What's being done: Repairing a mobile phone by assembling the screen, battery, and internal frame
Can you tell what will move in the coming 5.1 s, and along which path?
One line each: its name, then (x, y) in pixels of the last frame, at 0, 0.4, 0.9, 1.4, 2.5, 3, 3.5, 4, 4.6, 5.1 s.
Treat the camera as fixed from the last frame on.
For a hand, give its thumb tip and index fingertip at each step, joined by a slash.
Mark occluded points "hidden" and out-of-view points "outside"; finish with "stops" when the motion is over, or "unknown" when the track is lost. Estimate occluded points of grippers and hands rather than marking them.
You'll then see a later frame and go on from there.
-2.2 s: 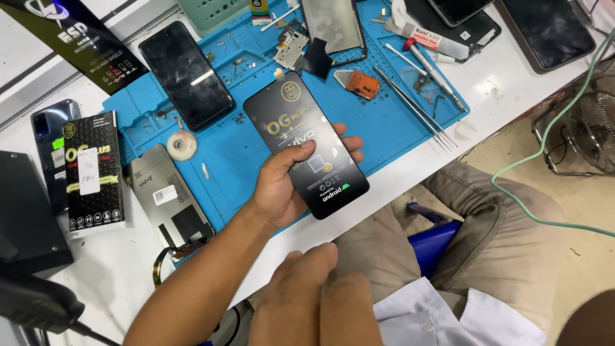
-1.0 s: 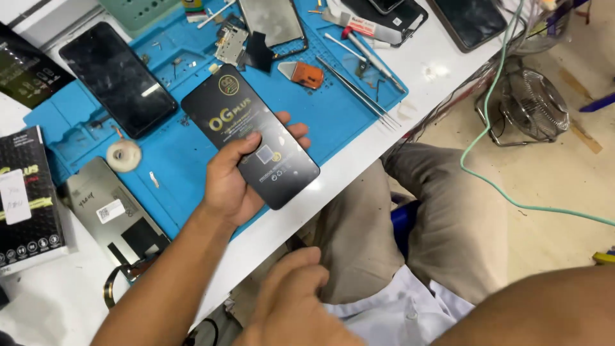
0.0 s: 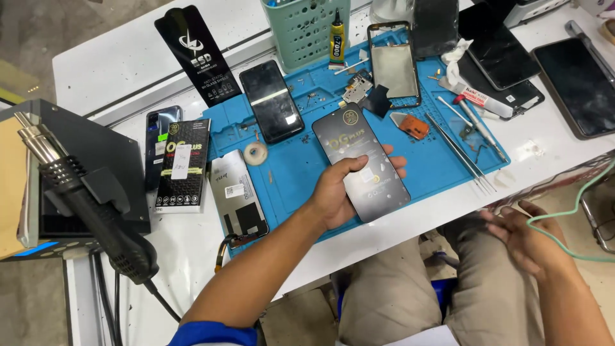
left hand: (366, 159)/(390, 151) (365, 157)/(392, 146) (366, 159)/(389, 151) (358, 159)/(377, 151) (364, 158)/(379, 154) (363, 157)/(380, 153) (366, 156)/(386, 154) (370, 154)/(389, 152) stops
right hand: (506, 213)/(513, 209) (508, 203)/(517, 194) (535, 198)/(535, 196) outside (550, 257)/(556, 248) (443, 222)/(442, 201) (447, 206)/(448, 185) (465, 220)/(468, 204) (466, 221)/(470, 206) (470, 218)/(475, 207)

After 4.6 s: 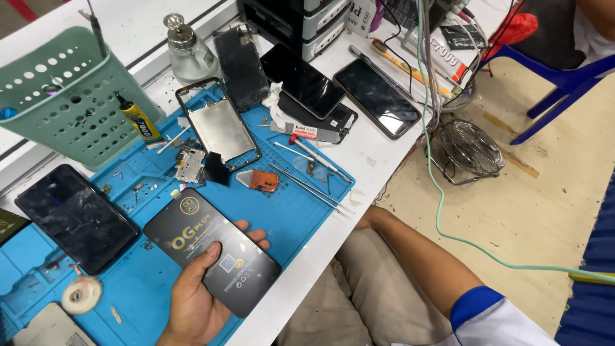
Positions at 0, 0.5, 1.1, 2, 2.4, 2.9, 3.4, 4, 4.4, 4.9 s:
black phone with OG Plus screen film: (212, 252) (213, 251) (211, 252) (210, 253) (209, 252) (203, 254) (200, 266) (211, 265) (218, 268) (215, 298)
left hand: (216, 246)/(244, 224) (216, 245)/(243, 223) (214, 245)/(241, 222) (212, 247)/(240, 225) (210, 245)/(239, 223) (201, 245)/(239, 224) (175, 265)/(245, 240) (221, 267)/(236, 232) (233, 274)/(230, 246) (178, 281)/(203, 267)
right hand: (354, 229)/(351, 215) (356, 225)/(355, 213) (360, 221)/(360, 211) (366, 217)/(367, 212) (364, 219)/(366, 216) (351, 239)/(353, 237) (350, 227)/(352, 229) (362, 219)/(364, 225) (309, 306)/(308, 272) (254, 325)/(264, 305)

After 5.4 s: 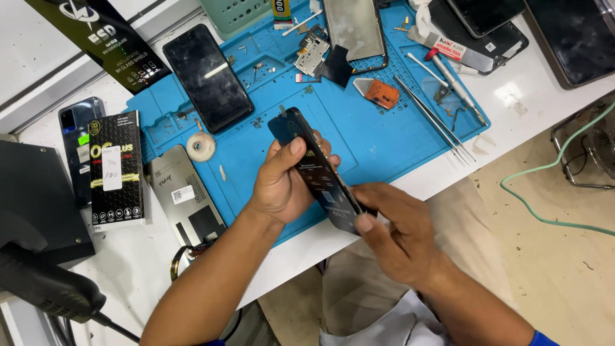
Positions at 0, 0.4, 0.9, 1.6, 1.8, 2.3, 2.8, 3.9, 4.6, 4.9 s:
black phone with OG Plus screen film: (319, 172) (323, 183) stops
left hand: (303, 144)/(314, 144) (315, 153)/(319, 145) (319, 159)/(324, 143) (320, 158)/(324, 141) (321, 158)/(324, 143) (323, 159)/(327, 137) stops
right hand: (361, 210)/(353, 193) (345, 181)/(340, 186) (347, 186)/(346, 193) stops

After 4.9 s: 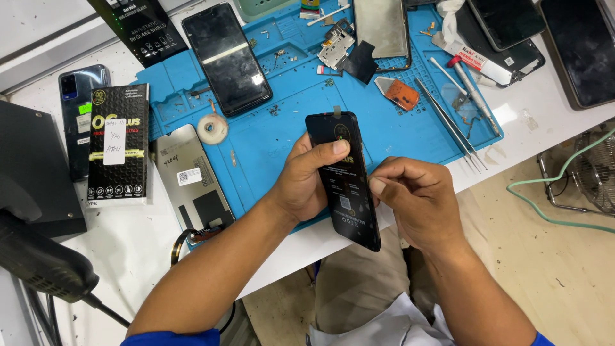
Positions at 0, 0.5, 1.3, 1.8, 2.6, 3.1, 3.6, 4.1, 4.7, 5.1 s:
black phone with OG Plus screen film: (343, 181) (344, 180) (342, 154) (352, 151) (336, 134) (335, 137) (330, 136) (329, 135) (326, 134) (332, 137)
lilac charging cable: hidden hidden hidden hidden hidden hidden outside (579, 214) (517, 202) (535, 196)
left hand: (347, 153)/(351, 130) (347, 154)/(351, 129) (336, 130)/(341, 112) (377, 178)/(402, 143) (352, 158)/(372, 132) (350, 159)/(369, 133) (345, 159)/(365, 133) (343, 156)/(364, 128) (338, 154)/(362, 125) (341, 155)/(367, 124)
right hand: (370, 183)/(368, 185) (372, 182)/(370, 185) (381, 195)/(381, 178) (385, 188)/(379, 167) (513, 176)/(510, 166) (527, 144)/(530, 146) (600, 185)/(597, 188) (551, 291)/(546, 298) (520, 264)/(521, 246) (490, 239)/(473, 219)

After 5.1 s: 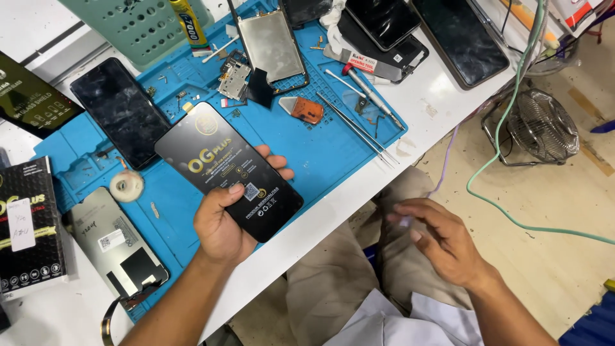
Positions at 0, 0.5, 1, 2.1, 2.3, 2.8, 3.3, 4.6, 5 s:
black phone with OG Plus screen film: (229, 172) (232, 172) (232, 171) (215, 165) (214, 165) (213, 165) (220, 180) stops
lilac charging cable: (441, 180) (311, 226) (356, 207) (371, 199) stops
left hand: (238, 189)/(266, 150) (230, 185)/(260, 144) (223, 176)/(255, 143) (231, 178)/(247, 138) (233, 181)/(250, 138) (243, 189)/(257, 142) (204, 201)/(270, 157) (246, 204)/(276, 161) (244, 202)/(274, 161)
right hand: (412, 229)/(396, 213) (324, 230)/(319, 222) (286, 235)/(287, 222) (292, 221)/(292, 215) (294, 223)/(295, 216) (294, 225)/(296, 219) (297, 228)/(299, 229) stops

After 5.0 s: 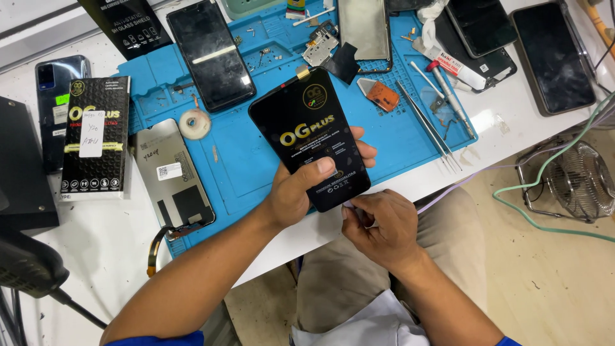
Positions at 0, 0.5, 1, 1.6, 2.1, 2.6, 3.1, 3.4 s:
lilac charging cable: (439, 196) (425, 199) (430, 199) (423, 200) (347, 203) stops
left hand: (331, 161)/(358, 132) (312, 133)/(345, 120) (310, 130)/(343, 118) (305, 128)/(348, 120) (308, 128)/(351, 123) (315, 132)/(353, 126) (311, 134)/(357, 128) (306, 133)/(358, 129)

